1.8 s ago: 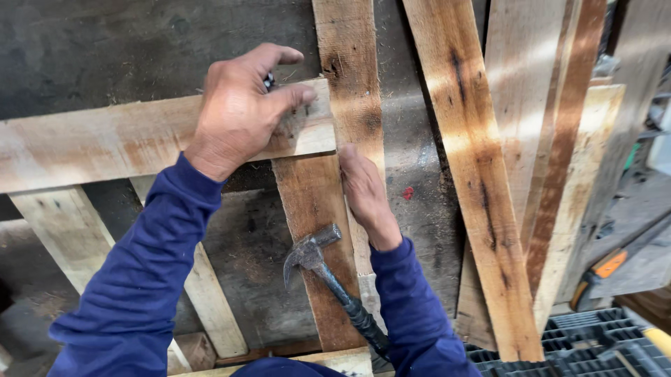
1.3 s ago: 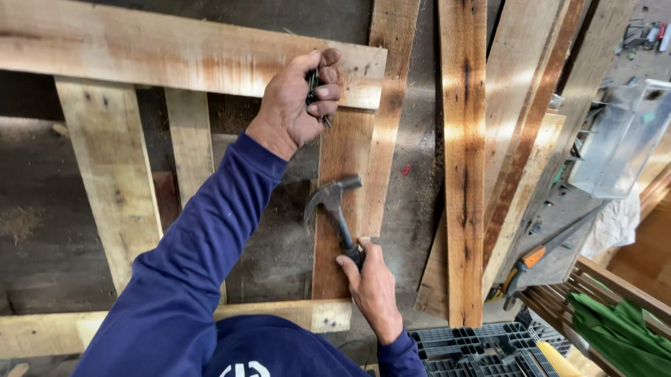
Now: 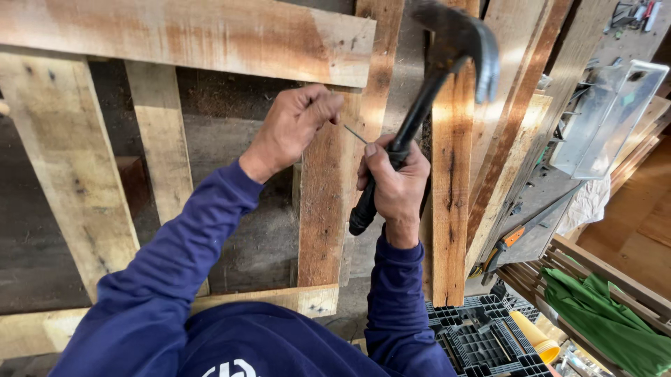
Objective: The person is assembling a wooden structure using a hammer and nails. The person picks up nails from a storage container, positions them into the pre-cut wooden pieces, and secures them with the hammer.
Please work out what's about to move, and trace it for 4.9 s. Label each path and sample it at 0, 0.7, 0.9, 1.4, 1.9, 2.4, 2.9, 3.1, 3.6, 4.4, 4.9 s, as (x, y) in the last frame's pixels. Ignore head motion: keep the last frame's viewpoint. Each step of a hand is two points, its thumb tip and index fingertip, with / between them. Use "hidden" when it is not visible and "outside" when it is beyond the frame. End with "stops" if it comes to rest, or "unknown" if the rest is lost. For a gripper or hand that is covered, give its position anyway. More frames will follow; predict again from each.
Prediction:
claw hammer with black handle: (419, 110) (406, 97) (425, 121) (436, 138) (396, 108) (421, 122) (376, 118) (507, 223) (465, 104) (221, 95) outside
bunch of dark nails: hidden hidden (328, 76) (327, 54) (326, 31) (325, 8) hidden hidden hidden (44, 82) outside
single steel nail: (356, 134) (355, 147) (359, 117) (368, 36) (364, 33) (361, 38) hidden hidden hidden hidden hidden
left hand: (331, 97)/(334, 114) (350, 154)/(350, 149) (362, 85)/(355, 86) (366, 40)/(366, 34) (363, 45)/(361, 32) (334, 3)/outside outside outside outside (16, 62)/(7, 60) outside
right hand: (372, 149)/(373, 152) (361, 148)/(364, 150) (373, 173)/(382, 162) (375, 210)/(380, 191) (376, 186)/(375, 184) (382, 181)/(374, 178) (395, 174)/(391, 190) (452, 226)/(436, 203) (395, 185)/(383, 168) (217, 186)/(229, 183) (28, 208)/(57, 206)

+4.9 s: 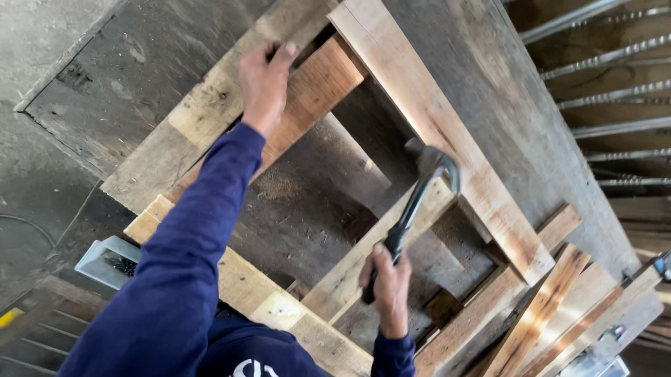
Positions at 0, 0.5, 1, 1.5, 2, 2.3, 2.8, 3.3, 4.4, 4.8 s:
claw hammer with black handle: (413, 205) (365, 132) (377, 144) (365, 180) (363, 124) (360, 121) (358, 125) (373, 156) (382, 128) (380, 129)
long pale wooden plank: (446, 141) (443, 126) (437, 128) (433, 124) (439, 123) (436, 135) (437, 130) (437, 127) (441, 138) (441, 138)
bunch of dark nails: (270, 52) hidden hidden hidden hidden hidden hidden hidden (316, 67) (325, 61)
left hand: (296, 53)/(295, 64) (354, 31)/(348, 29) (347, 36)/(337, 30) (361, 22)/(361, 17) (373, 22)/(371, 12) (370, 35)/(367, 27) (369, 29)/(361, 23) (361, 20)/(355, 30) (317, 42)/(329, 36) (327, 35)/(331, 43)
right hand: (380, 245)/(375, 248) (347, 166)/(342, 166) (357, 172)/(353, 170) (330, 228)/(338, 229) (341, 157)/(336, 156) (339, 151)/(332, 149) (331, 155)/(325, 157) (344, 191)/(344, 195) (358, 165)/(359, 170) (356, 166)/(357, 167)

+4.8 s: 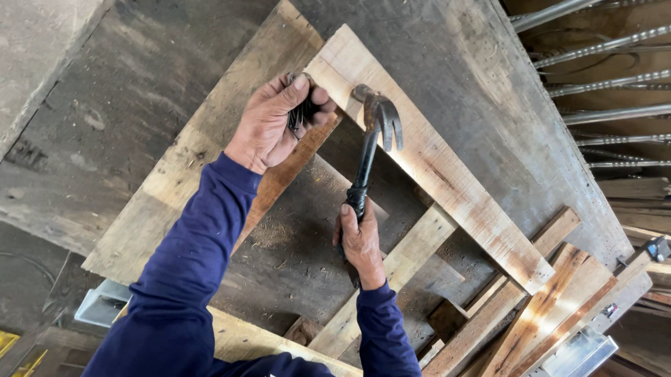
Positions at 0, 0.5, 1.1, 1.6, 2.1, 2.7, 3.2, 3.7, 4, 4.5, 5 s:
claw hammer with black handle: (367, 159) (364, 160) (365, 160) (368, 148) (382, 109) (400, 150) (378, 158) (402, 142) (391, 144) (515, 224) (405, 187)
bunch of dark nails: (300, 109) (296, 97) (321, 36) (323, 39) (330, 41) (300, 23) (316, 3) (315, 2) (315, 1) (316, 13) (319, 12)
single steel nail: hidden hidden (338, 26) (340, 31) (343, 34) (336, 41) (336, 41) (336, 41) (336, 41) (336, 41) hidden
left hand: (299, 79)/(305, 86) (305, 57)/(308, 80) (340, 31)/(338, 32) (344, 36)/(343, 29) (343, 41)/(341, 36) (319, 21)/(320, 17) (345, 14)/(337, 25) (340, 10)/(339, 32) (340, 11)/(340, 33) (339, 19)/(341, 36) (341, 17)/(344, 27)
right hand: (344, 206)/(344, 200) (343, 210)/(344, 200) (349, 207)/(349, 207) (353, 200)/(353, 204) (373, 180)/(370, 180) (373, 214)/(367, 208) (367, 213)/(360, 213) (380, 200)/(370, 198) (368, 204)/(363, 200) (393, 200)/(384, 181) (376, 185)/(371, 190)

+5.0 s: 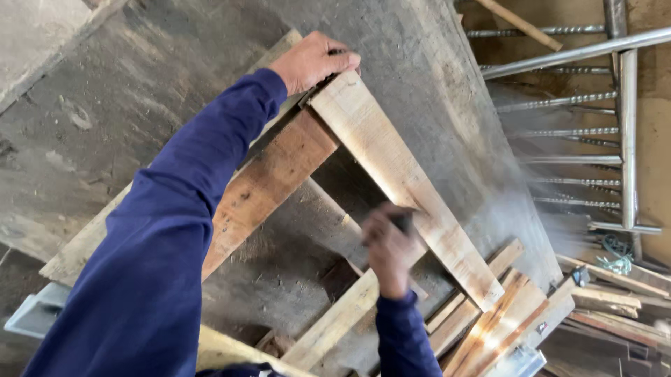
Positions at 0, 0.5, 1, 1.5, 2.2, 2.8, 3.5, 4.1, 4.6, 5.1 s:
claw hammer with black handle: (409, 220) (400, 210) (386, 199) (386, 152) (393, 185) (373, 164) (501, 269) (396, 253) (402, 277) (379, 303)
bunch of dark nails: (337, 51) (334, 46) (267, 121) (288, 128) (282, 106) (278, 88) (273, 94) (216, 65) hidden hidden
left hand: (357, 60)/(356, 67) (355, 57)/(354, 67) (271, 102)/(271, 79) (300, 119)/(293, 109) (334, 108)/(336, 101) (288, 77)/(292, 80) (280, 79)/(276, 65) (231, 60)/(219, 46) (359, 129)/(352, 121) (449, 194)/(443, 185)
right hand: (384, 217)/(375, 219) (390, 215)/(381, 214) (387, 213)/(377, 209) (376, 205)/(369, 211) (356, 234)/(355, 231) (371, 224)/(370, 230) (452, 263)/(445, 239) (390, 304)/(400, 299) (413, 327)/(423, 326) (392, 355)/(395, 345)

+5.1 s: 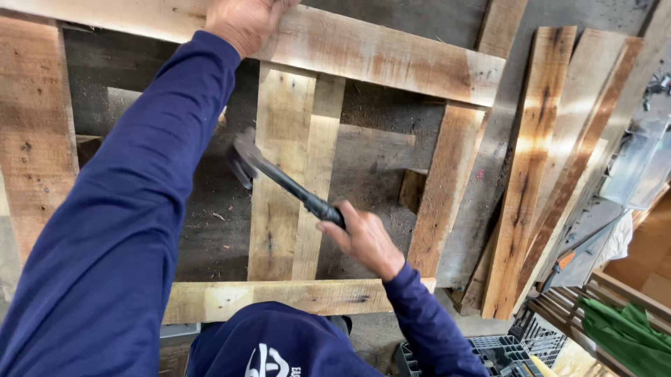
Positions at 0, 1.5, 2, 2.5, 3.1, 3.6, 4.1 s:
claw hammer with black handle: (281, 180) (444, 147) (425, 141) (277, 137) (295, 180) (347, 104) (346, 103)
bunch of dark nails: hidden hidden hidden hidden outside (289, 10) (295, 11)
single steel nail: hidden hidden hidden hidden outside (306, 5) (310, 7)
left hand: (294, 1)/outside (284, 16)/(276, 26) (287, 17)/(279, 24) (292, 14)/(289, 19) outside (312, 13)/(309, 6) (314, 14)/(310, 9)
right hand: (323, 225)/(337, 214) (461, 189)/(486, 193) (440, 189)/(461, 194) (323, 170)/(345, 163) (319, 223)/(331, 215) (325, 155)/(332, 159) (332, 152)/(336, 157)

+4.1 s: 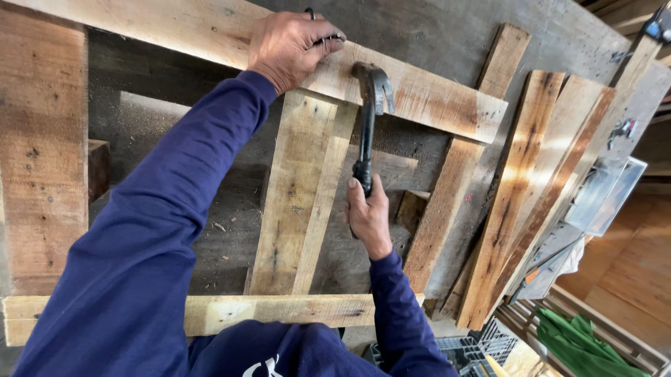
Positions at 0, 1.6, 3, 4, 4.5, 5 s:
claw hammer with black handle: (367, 134) (431, 175) (376, 101) (371, 99) (359, 114) (361, 125)
bunch of dark nails: (322, 41) hidden hidden hidden (278, 18) (303, 58)
single steel nail: hidden hidden hidden hidden (300, 9) (317, 54)
left hand: (342, 46)/(336, 39) (303, 34)/(299, 33) outside outside (305, 9)/(301, 8) (316, 61)/(311, 60)
right hand: (352, 183)/(354, 186) (442, 226)/(462, 226) (375, 154)/(380, 157) (373, 158)/(367, 165) (360, 155)/(361, 167) (349, 187)/(353, 188)

